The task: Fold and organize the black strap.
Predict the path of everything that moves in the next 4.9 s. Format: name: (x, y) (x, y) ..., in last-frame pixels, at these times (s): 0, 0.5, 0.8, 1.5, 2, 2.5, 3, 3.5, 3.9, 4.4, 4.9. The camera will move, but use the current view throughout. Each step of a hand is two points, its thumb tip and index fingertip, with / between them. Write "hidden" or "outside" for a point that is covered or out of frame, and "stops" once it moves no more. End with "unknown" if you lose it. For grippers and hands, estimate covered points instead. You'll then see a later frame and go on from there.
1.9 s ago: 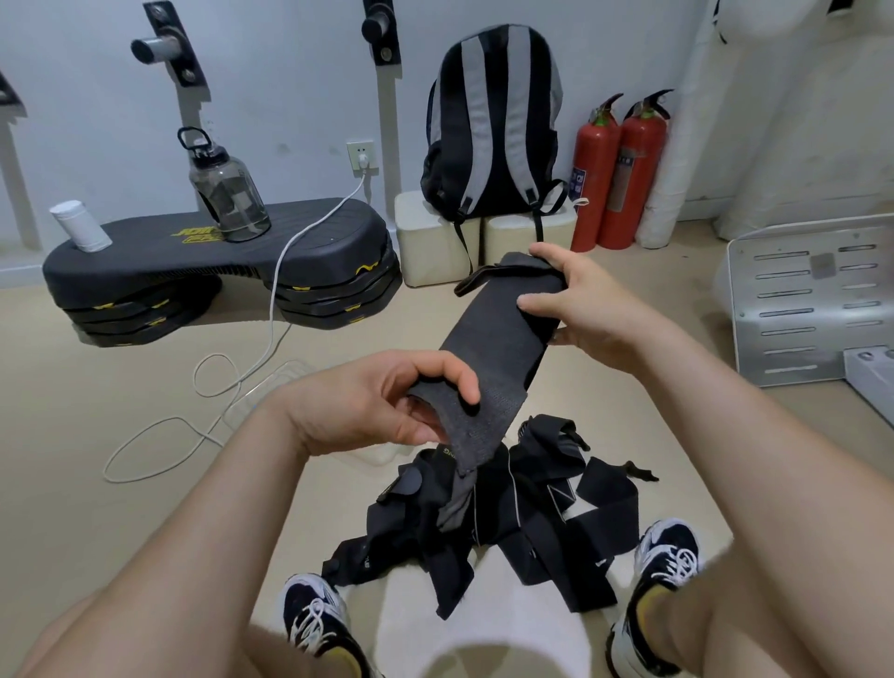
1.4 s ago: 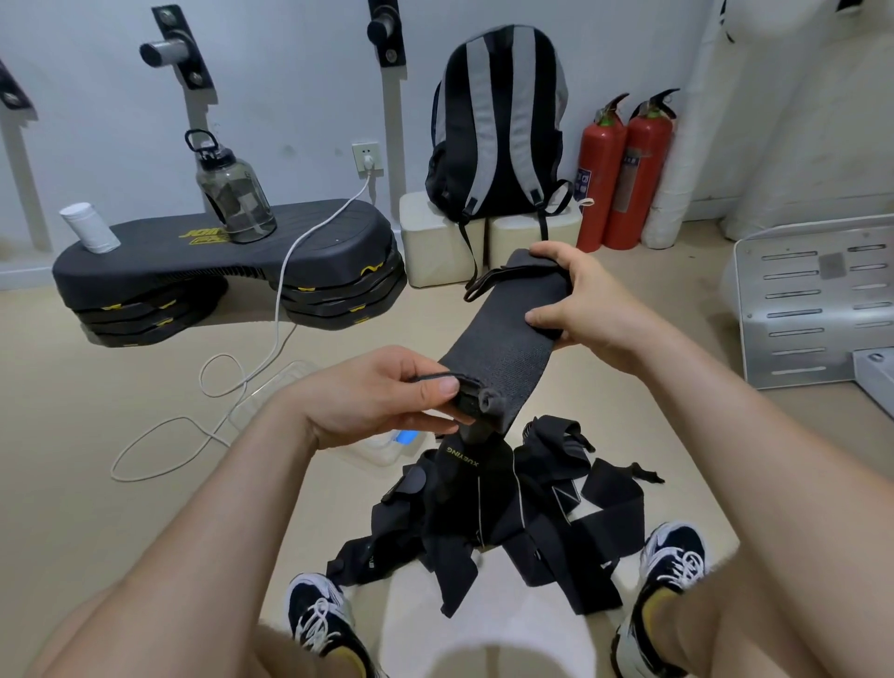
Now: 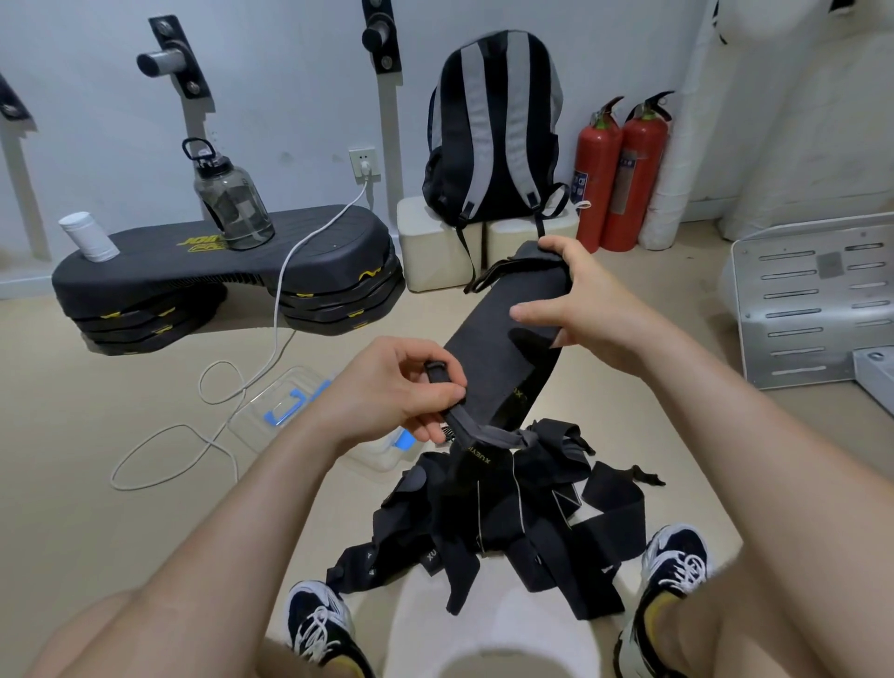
left hand: (456, 394)/(456, 389) (461, 385)/(451, 381) (456, 371)/(433, 358) (466, 385)/(471, 382) (467, 384)/(470, 365) (467, 357)/(461, 362) (457, 329)/(439, 347) (454, 343)/(454, 344) (453, 328)/(439, 332) (450, 338)/(455, 325) (453, 316)/(451, 344)
right hand: (511, 315)/(528, 244) (503, 318)/(525, 243) (500, 329)/(520, 245) (502, 341)/(514, 253) (504, 342)/(511, 254) (497, 330)/(503, 257) (466, 376)/(482, 261) (486, 360)/(484, 267) (472, 362)/(473, 279) (480, 354)/(482, 285) (471, 343)/(476, 294)

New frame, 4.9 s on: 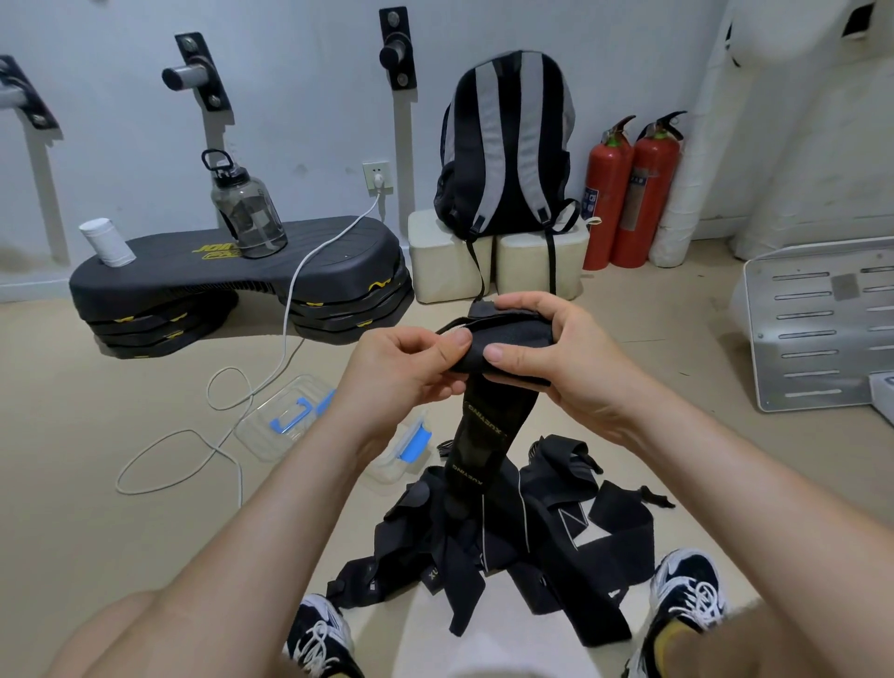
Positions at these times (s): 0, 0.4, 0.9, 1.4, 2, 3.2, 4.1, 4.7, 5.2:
black wrist wrap with yellow lettering: (500, 380) (490, 391) (475, 400) (448, 423) (481, 400) (492, 381) (485, 386) (514, 383) (515, 422)
left hand: (465, 332)/(462, 360) (468, 334)/(457, 365) (429, 297)/(437, 328) (448, 335)/(419, 311) (462, 337)/(481, 346) (483, 367)/(478, 348) (453, 336)/(457, 366) (510, 414)/(455, 458) (534, 369)/(538, 342)
right hand: (483, 360)/(488, 310) (466, 369)/(477, 314) (470, 378)/(464, 327) (461, 464)/(415, 429) (503, 406)/(473, 349) (497, 360)/(492, 311) (484, 334)/(482, 323) (496, 374)/(517, 377) (512, 400)/(474, 274)

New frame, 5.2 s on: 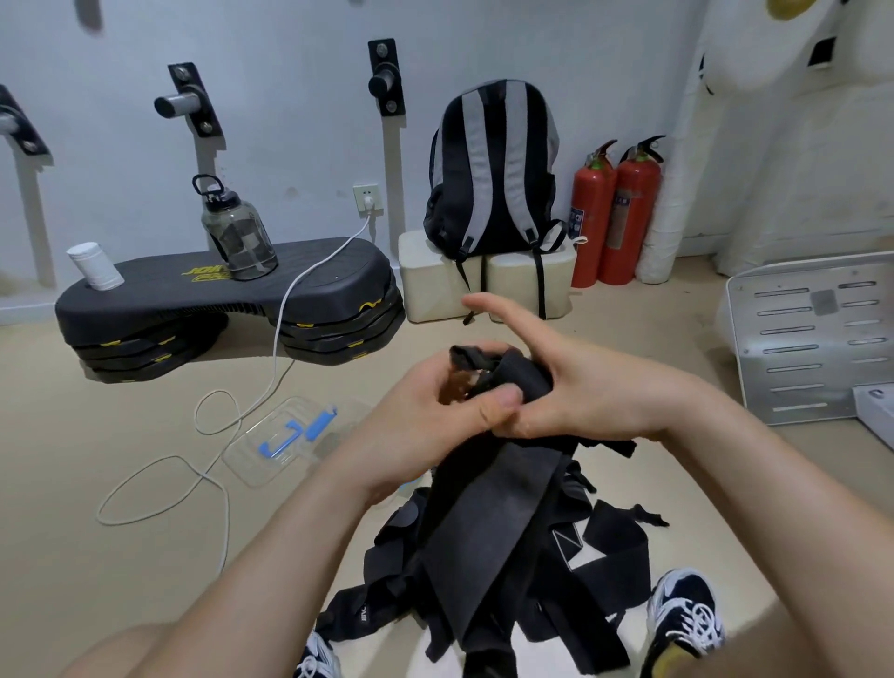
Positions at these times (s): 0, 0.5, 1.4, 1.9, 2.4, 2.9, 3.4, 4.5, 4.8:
black wrist wrap with yellow lettering: (500, 450) (475, 403) (480, 423) (482, 423) (486, 412) (475, 379) (473, 386) (466, 412) (477, 412)
left hand: (518, 396)/(522, 369) (452, 346)/(452, 327) (469, 377)/(468, 327) (466, 368)/(470, 337) (467, 366)/(473, 332) (435, 328)/(434, 301) (445, 339)/(441, 304) (462, 375)/(468, 332) (479, 366)/(479, 342)
right hand: (497, 427)/(458, 302) (490, 362)/(466, 353) (489, 378)/(472, 368) (499, 337)/(479, 377) (485, 370)/(483, 337) (463, 348)/(480, 344) (471, 338)/(477, 338) (498, 361)/(470, 353) (493, 379)/(476, 353)

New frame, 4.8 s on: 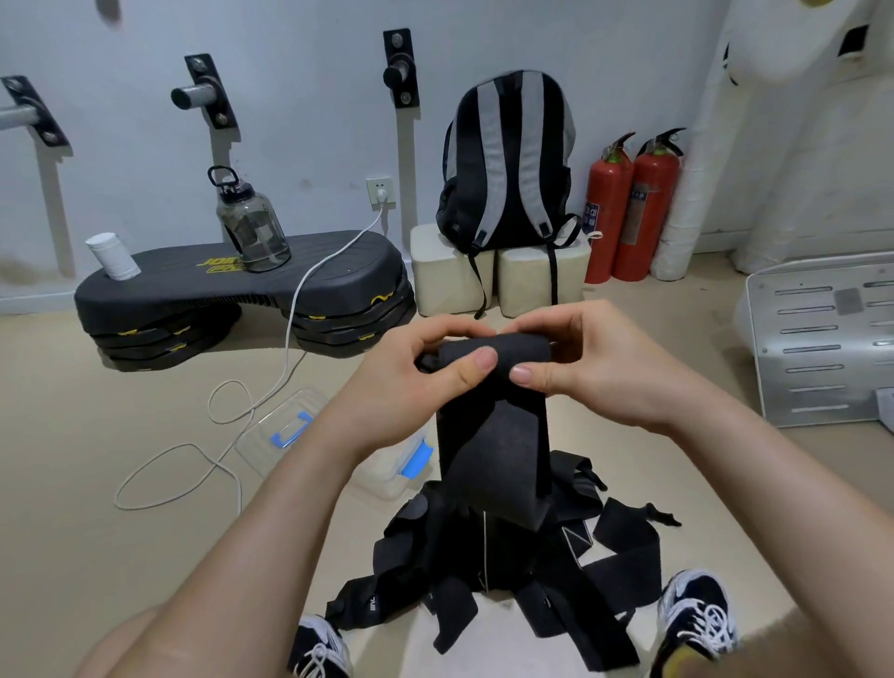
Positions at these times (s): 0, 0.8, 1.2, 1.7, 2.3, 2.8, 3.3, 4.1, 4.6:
black wrist wrap with yellow lettering: (493, 405) (492, 377) (503, 385) (506, 377) (514, 403) (499, 376) (481, 361) (490, 373) (485, 372)
left hand: (497, 359)/(497, 335) (485, 346)/(457, 337) (497, 371)/(500, 379) (508, 400)/(506, 385) (523, 379)/(518, 403) (487, 338)/(488, 316) (453, 315)/(460, 311) (466, 355)/(486, 294) (472, 357)/(462, 303)
right hand: (510, 372)/(493, 346) (528, 334)/(503, 314) (511, 335)/(486, 347) (516, 323)/(498, 352) (506, 346)/(491, 305) (499, 348)/(542, 290) (487, 365)/(496, 359) (486, 333)/(494, 375) (482, 343)/(487, 372)

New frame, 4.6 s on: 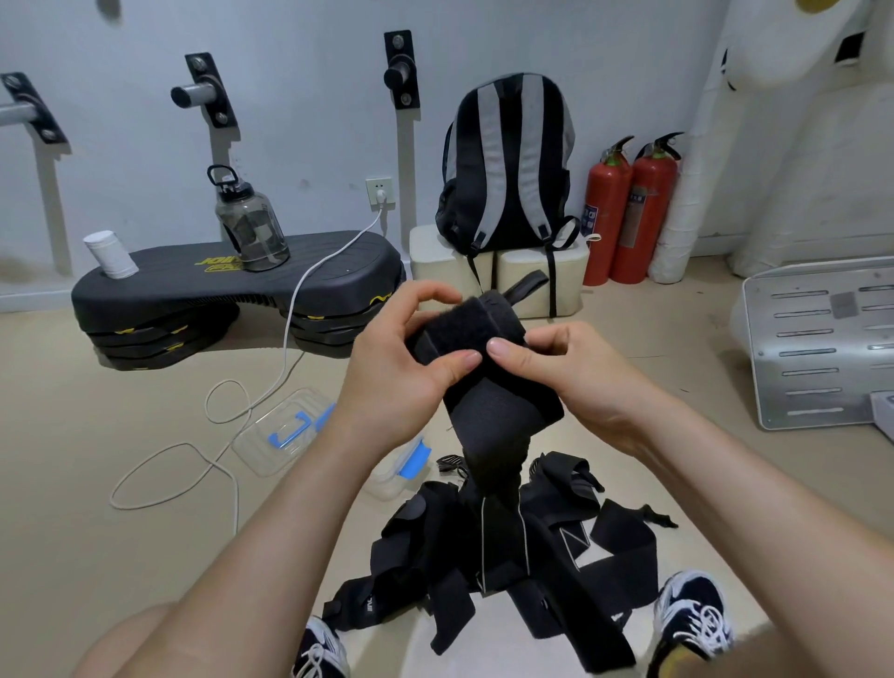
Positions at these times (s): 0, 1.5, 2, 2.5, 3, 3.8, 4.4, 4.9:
black wrist wrap with yellow lettering: (486, 372) (480, 387) (504, 416) (523, 359) (519, 360) (517, 344) (510, 379) (494, 387)
left hand: (473, 357)/(464, 303) (479, 363)/(478, 316) (499, 422)/(533, 371) (494, 421)/(503, 398) (514, 438)/(499, 426) (393, 480)/(391, 440) (522, 405)/(523, 401) (500, 393)/(496, 419)
right hand: (484, 344)/(488, 373) (507, 322)/(477, 330) (497, 450)/(482, 424) (533, 393)/(517, 364) (534, 354)/(542, 339) (544, 339)/(548, 317) (514, 378)/(514, 357) (485, 388)/(489, 342)

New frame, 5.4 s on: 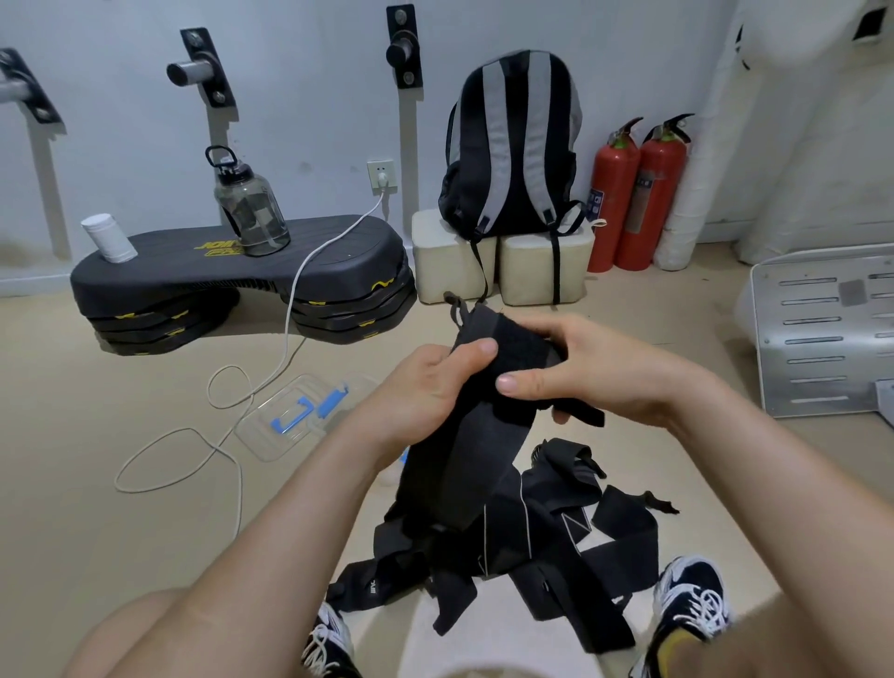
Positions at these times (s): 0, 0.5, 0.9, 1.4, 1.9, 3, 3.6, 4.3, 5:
black wrist wrap with yellow lettering: (489, 380) (493, 378) (497, 374) (478, 349) (480, 344) (486, 369) (494, 354) (476, 330) (493, 327)
left hand: (500, 339)/(502, 379) (501, 343)/(511, 357) (505, 320)/(517, 341) (460, 303)/(475, 303) (484, 347)/(473, 280) (495, 369)/(472, 301) (494, 350)/(488, 306) (477, 323)/(458, 291) (473, 349)/(477, 281)
right hand: (492, 382)/(474, 351) (477, 386)/(468, 333) (505, 360)/(498, 321) (488, 339)/(473, 351) (496, 360)/(474, 358) (482, 358)/(464, 349) (498, 374)/(477, 358) (491, 364)/(476, 357) (485, 350)/(486, 358)

